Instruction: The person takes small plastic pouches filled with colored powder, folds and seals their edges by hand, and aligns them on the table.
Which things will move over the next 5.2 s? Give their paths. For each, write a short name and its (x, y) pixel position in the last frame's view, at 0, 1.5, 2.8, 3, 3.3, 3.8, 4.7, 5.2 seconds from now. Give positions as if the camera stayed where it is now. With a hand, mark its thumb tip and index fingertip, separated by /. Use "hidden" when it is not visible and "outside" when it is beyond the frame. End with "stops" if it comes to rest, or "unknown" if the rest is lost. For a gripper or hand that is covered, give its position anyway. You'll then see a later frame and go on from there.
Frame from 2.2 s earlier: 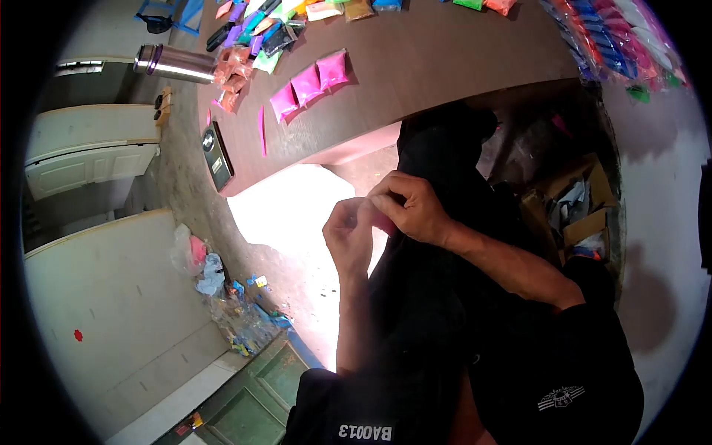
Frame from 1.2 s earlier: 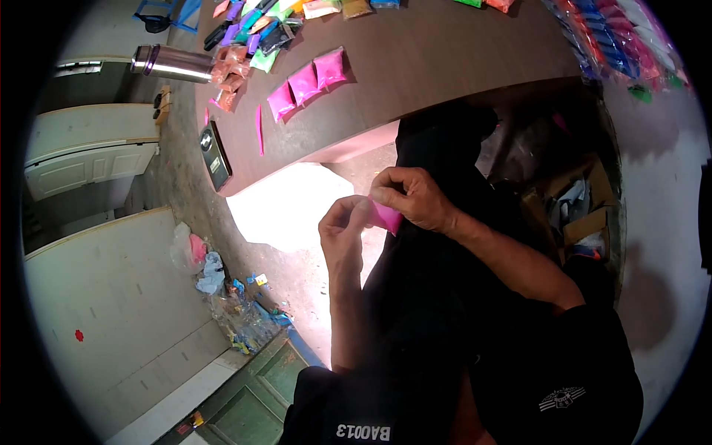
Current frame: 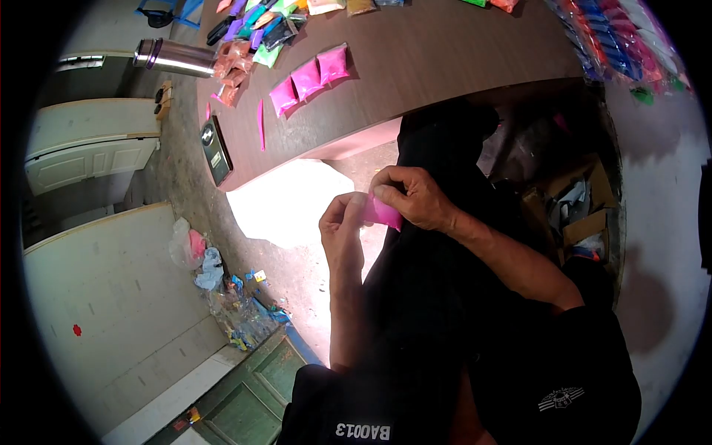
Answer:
small pink powder pouch: (382, 212) (369, 177) (432, 206) (441, 215) (450, 194) (404, 207) (385, 89) (387, 78)
left hand: (357, 196)/(366, 199) (368, 193)/(376, 204) (423, 200)/(425, 206) (432, 195)/(436, 197) (443, 180)/(443, 181) (381, 192)/(389, 193) (378, 86)/(375, 103) (382, 84)/(383, 85)
right hand: (380, 191)/(373, 190) (384, 188)/(376, 194) (451, 199)/(444, 192) (458, 198)/(452, 192) (466, 184)/(456, 183) (406, 191)/(404, 189) (393, 78)/(392, 73) (391, 73)/(392, 72)

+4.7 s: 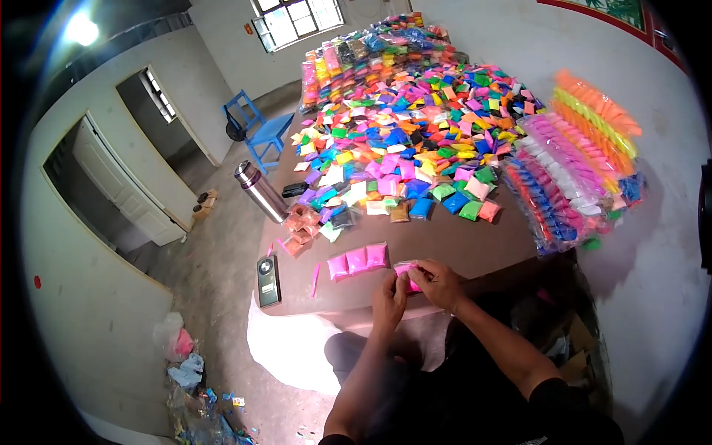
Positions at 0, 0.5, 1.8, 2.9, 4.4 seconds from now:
left hand: (405, 275)/(401, 285) (406, 274)/(406, 274) (405, 267)/(404, 276) (406, 270)/(406, 274) (411, 273)/(411, 272)

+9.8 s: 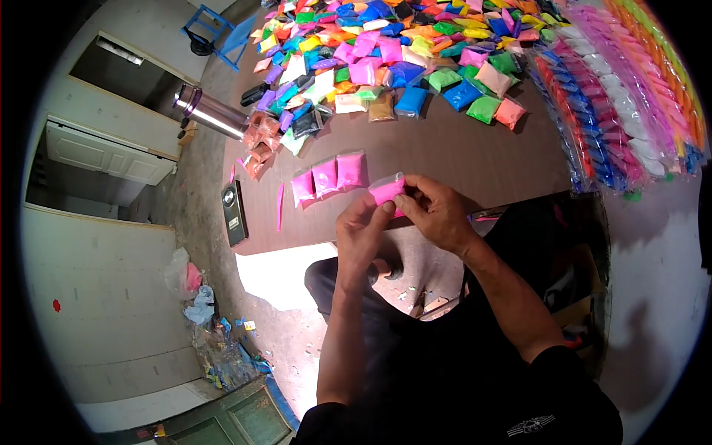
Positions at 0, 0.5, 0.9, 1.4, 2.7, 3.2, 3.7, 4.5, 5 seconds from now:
small pink powder pouch: (388, 194) (389, 200) (392, 207) (393, 209) (395, 197) stops

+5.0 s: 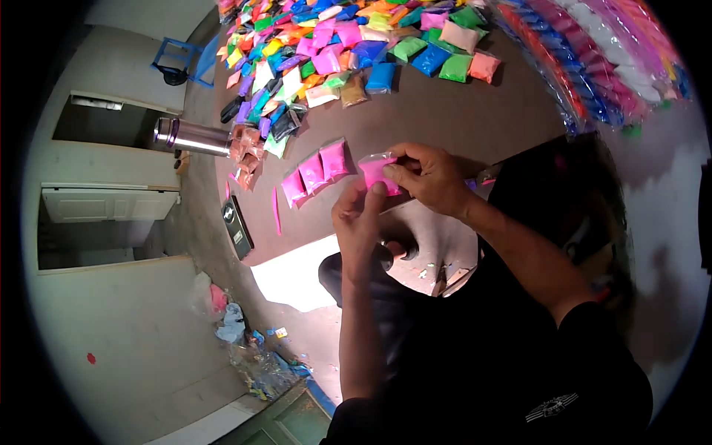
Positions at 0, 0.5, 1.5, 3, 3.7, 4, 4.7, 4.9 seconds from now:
small pink powder pouch: (379, 174) (380, 185) (383, 192) (381, 186) (378, 195) (378, 188) (375, 178) (372, 177)
left hand: (380, 187)/(381, 180) (373, 185)/(378, 180) (368, 185)/(372, 182) (363, 185)/(369, 185) (360, 186)/(367, 185) (364, 186)/(368, 186) (373, 186)/(373, 194) (374, 187)/(373, 199)
right hand: (387, 169)/(385, 158) (386, 178)/(387, 170) (387, 176)/(387, 174) (383, 181)/(383, 167) (384, 189)/(379, 176) (383, 184)/(384, 175) (384, 178)/(381, 169) (381, 178)/(380, 169)

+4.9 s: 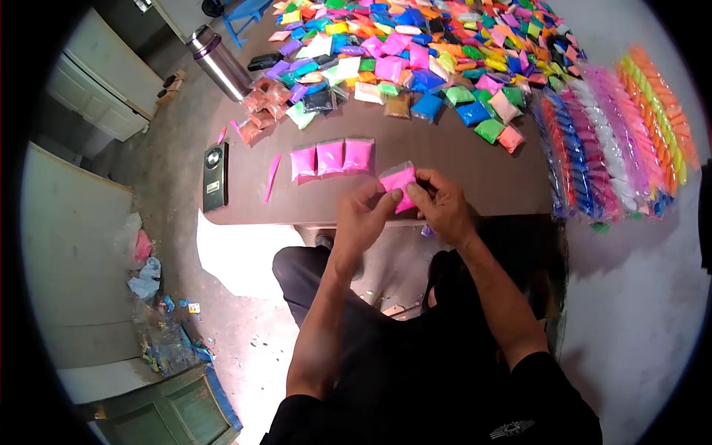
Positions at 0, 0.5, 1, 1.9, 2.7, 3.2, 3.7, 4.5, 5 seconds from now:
small pink powder pouch: (399, 185) (397, 182) (399, 176) (400, 188) (406, 197) (407, 198) (406, 204) (405, 195) (405, 188)
left hand: (398, 194)/(390, 204) (401, 195)/(395, 196) (403, 195)/(402, 193) (397, 196)/(402, 191) (400, 191)/(401, 197) (399, 191)/(400, 192) (396, 191)/(399, 190) (403, 190)/(401, 199) (401, 195)/(404, 192)

